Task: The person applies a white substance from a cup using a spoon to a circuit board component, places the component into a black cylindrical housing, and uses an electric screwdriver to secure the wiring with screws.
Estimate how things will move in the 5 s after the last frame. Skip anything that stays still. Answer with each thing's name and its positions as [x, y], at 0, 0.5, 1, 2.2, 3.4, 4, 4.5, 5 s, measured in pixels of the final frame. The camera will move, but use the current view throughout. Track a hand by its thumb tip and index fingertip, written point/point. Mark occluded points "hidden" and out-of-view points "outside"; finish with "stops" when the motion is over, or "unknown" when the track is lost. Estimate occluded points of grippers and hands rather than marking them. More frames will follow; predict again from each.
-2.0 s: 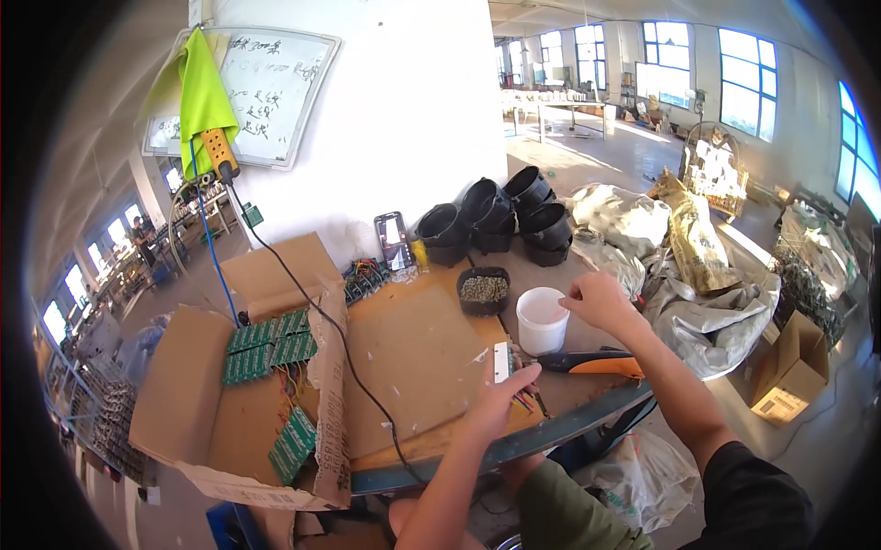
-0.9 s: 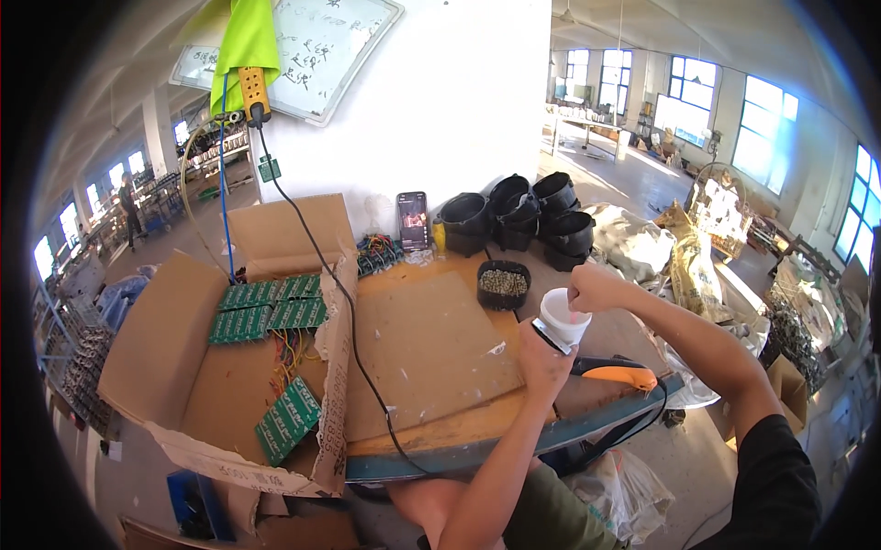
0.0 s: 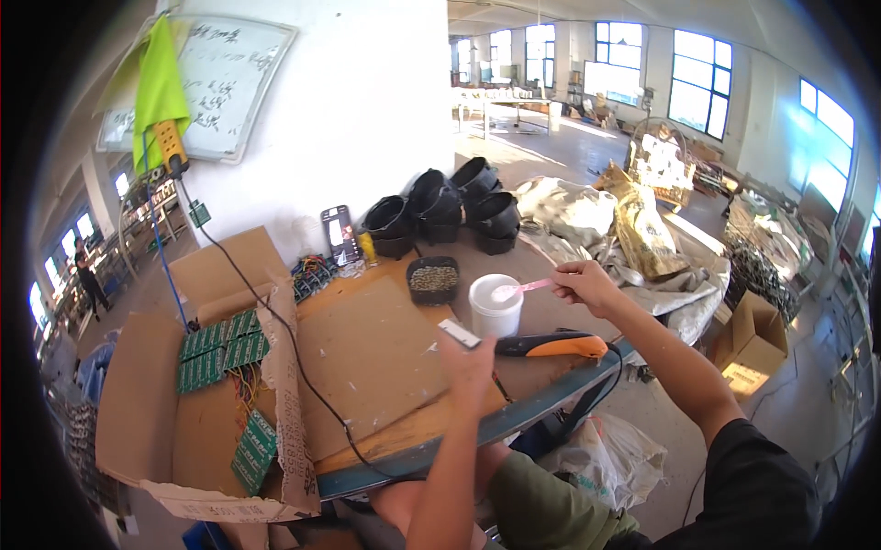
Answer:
green circuit board with metal bar and colored wires: [458, 335] [466, 347] [452, 351] [452, 348] [474, 335] stops
pink plastic spoon: [524, 287] [517, 286] [514, 289] [513, 291] [516, 259] [512, 299] [506, 304] [517, 316]
left hand: [491, 336]/[462, 328] [500, 341]/[476, 338] [469, 333]/[466, 345] [474, 339]/[459, 339] [505, 346]/[472, 322] [509, 354]/[474, 319] [512, 358]/[479, 318] [511, 362]/[477, 317]
right hand: [553, 274]/[552, 279] [548, 277]/[543, 282] [547, 276]/[545, 287] [549, 278]/[545, 288] [553, 258]/[550, 265] [545, 288]/[542, 296] [541, 291]/[539, 296] [551, 301]/[545, 300]

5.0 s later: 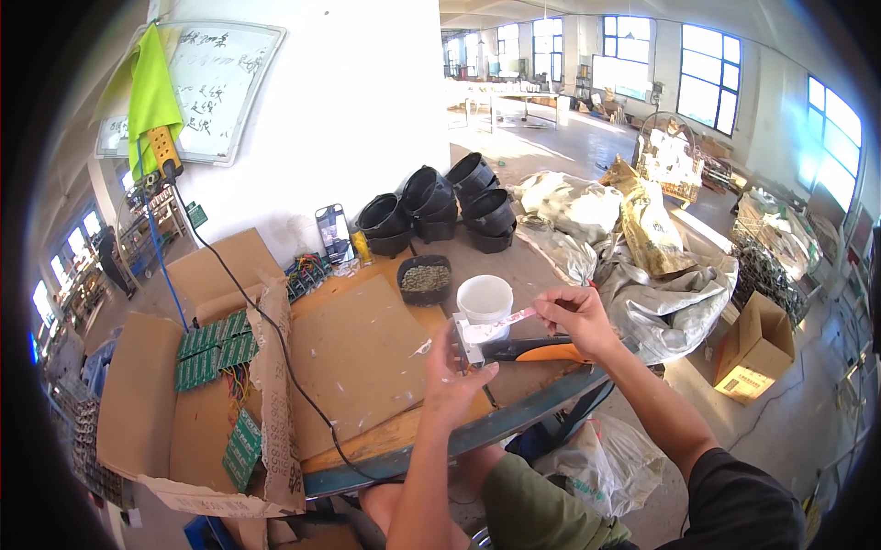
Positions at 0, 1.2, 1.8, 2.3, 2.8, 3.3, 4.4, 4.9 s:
green circuit board with metal bar and colored wires: [465, 342] [477, 344] [473, 343] [468, 342] [463, 340] [461, 342] [451, 343] [447, 345]
pink plastic spoon: [505, 320] [512, 303] [502, 325] [507, 331] [513, 347] [518, 352] [488, 290] [488, 284]
left hand: [497, 368]/[465, 320] [502, 380]/[479, 322] [504, 372]/[473, 319] [504, 371]/[463, 315] [504, 370]/[460, 316] [504, 369]/[456, 317] [485, 347]/[451, 333] [481, 347]/[447, 335]
right hand: [541, 305]/[535, 304] [550, 291]/[545, 292] [544, 316]/[539, 318] [551, 322]/[545, 325] [552, 336]/[546, 337] [560, 336]/[554, 336] [494, 279]/[493, 281] [504, 261]/[501, 260]

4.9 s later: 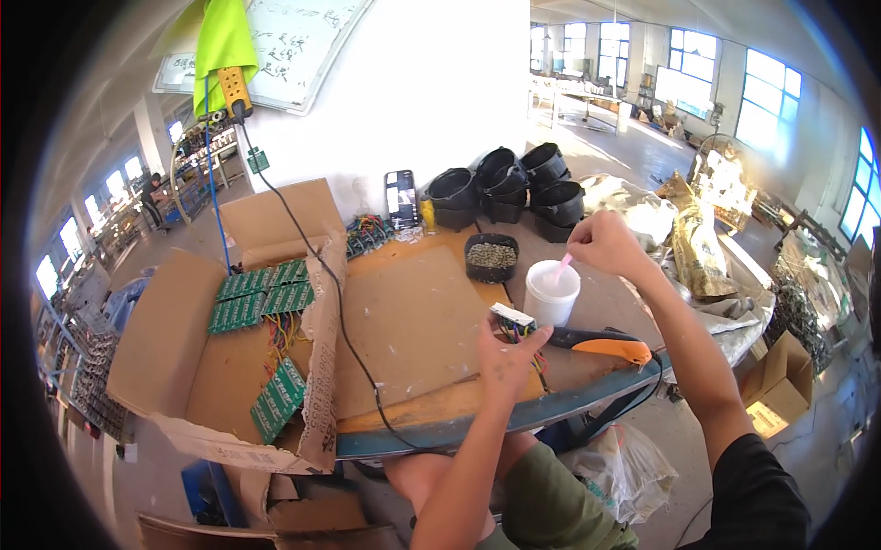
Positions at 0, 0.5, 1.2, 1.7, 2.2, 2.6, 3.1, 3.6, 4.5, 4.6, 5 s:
green circuit board with metal bar and colored wires: [511, 322] [514, 320] [548, 327] [527, 323] [502, 318] [490, 319] [489, 321] [500, 318] [463, 342] [454, 345] [407, 377]
pink plastic spoon: [559, 269] [580, 258] [560, 276] [572, 264] [558, 304] [542, 325] [556, 328] [561, 322] [559, 276] stops
left hand: [545, 329]/[512, 312] [549, 328]/[514, 309] [577, 342]/[543, 314] [561, 334]/[520, 309] [538, 324]/[484, 305] [530, 324]/[468, 305] [522, 328]/[462, 306] [540, 331]/[479, 302] [495, 347]/[484, 330] [474, 359]/[464, 339] [420, 390]/[414, 371]
right hand: [578, 249]/[575, 248] [617, 255]/[611, 257] [563, 266]/[563, 268] [603, 251]/[598, 255] [601, 311]/[588, 310] [576, 338]/[568, 330] [596, 334]/[589, 329] [600, 325]/[594, 320] [649, 294]/[651, 290] [671, 361]/[671, 357] [628, 499]/[630, 504]

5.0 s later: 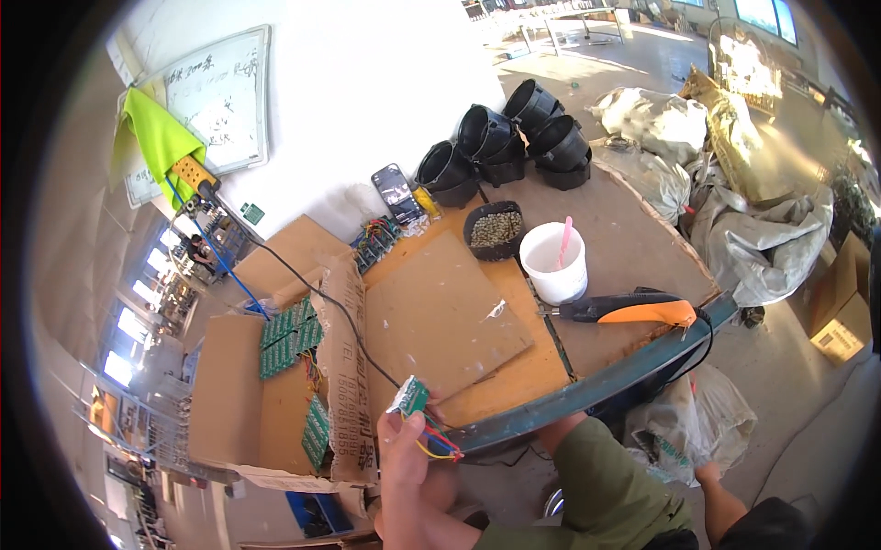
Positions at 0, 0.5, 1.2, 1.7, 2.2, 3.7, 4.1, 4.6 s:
green circuit board with metal bar and colored wires: [410, 399] [456, 415] [456, 422] [456, 420] [454, 424] [467, 432] [462, 414] [466, 405]
left hand: [418, 414]/[423, 387] [490, 427]/[455, 396] [492, 419]/[436, 407] [492, 406]/[429, 405] [494, 409]/[426, 410] [518, 416]/[451, 415] [509, 396]/[441, 404] [488, 409]/[463, 394]
right hand: [705, 451]/[708, 456] [694, 447]/[686, 446] [684, 430]/[677, 430] [679, 436]/[672, 437] [676, 436]/[669, 438] [681, 416]/[673, 418] [676, 422]/[668, 425] [693, 411]/[684, 411]

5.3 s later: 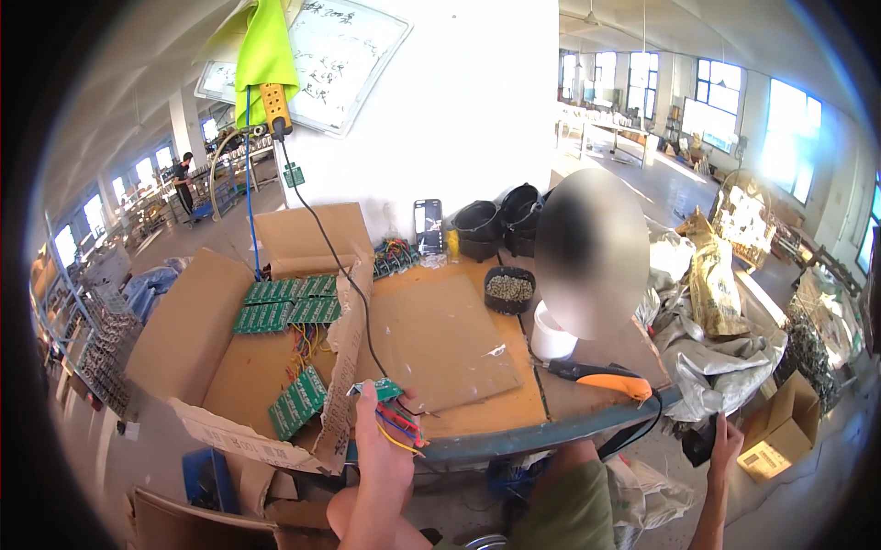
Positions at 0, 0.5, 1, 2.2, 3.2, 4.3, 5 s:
green circuit board with metal bar and colored wires: [380, 393] [417, 392] [502, 443] [609, 390] [504, 389] stops
black cylindrical housing: [698, 443] [498, 396] [514, 380] [506, 404] [494, 400] [503, 396] [503, 396]
orange and black electric screwdriver: [600, 378] [600, 378] [600, 378] [600, 378] [600, 378] [593, 375] [594, 347]
left hand: [357, 386]/[393, 388] [445, 415]/[427, 373] [518, 492]/[539, 407] [503, 435]/[476, 378] [504, 428]/[473, 375] [498, 293]/[487, 286] [504, 276]/[503, 273]
right hand: [716, 418]/[711, 436] [520, 419]/[516, 410] [502, 442]/[476, 470] [638, 363]/[612, 379] [524, 387]/[532, 384] [606, 371]/[619, 392] [593, 334]/[607, 344]

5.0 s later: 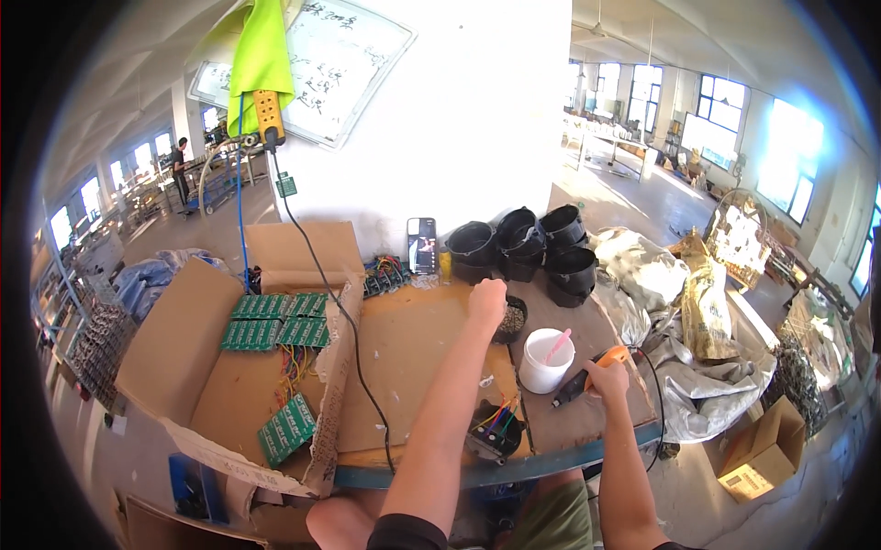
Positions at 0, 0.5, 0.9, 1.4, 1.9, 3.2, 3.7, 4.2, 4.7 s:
orange and black electric screwdriver: [589, 375] [649, 401] [683, 425] [701, 418] [677, 417] [592, 414] [580, 408] [564, 410] [558, 416]
left hand: [504, 299]/[503, 296] [495, 286]/[496, 288] [499, 277]/[499, 276] [467, 390]/[478, 399] [483, 432]/[497, 441] [498, 469]/[483, 417] [497, 469]/[485, 419] stops
right hand: [590, 364]/[603, 373] [657, 383]/[641, 366] [646, 432]/[644, 394] [666, 428]/[672, 400] [626, 435]/[636, 409] [539, 433]/[557, 410] [528, 429]/[542, 404] [514, 431]/[527, 410] [509, 433]/[517, 411]

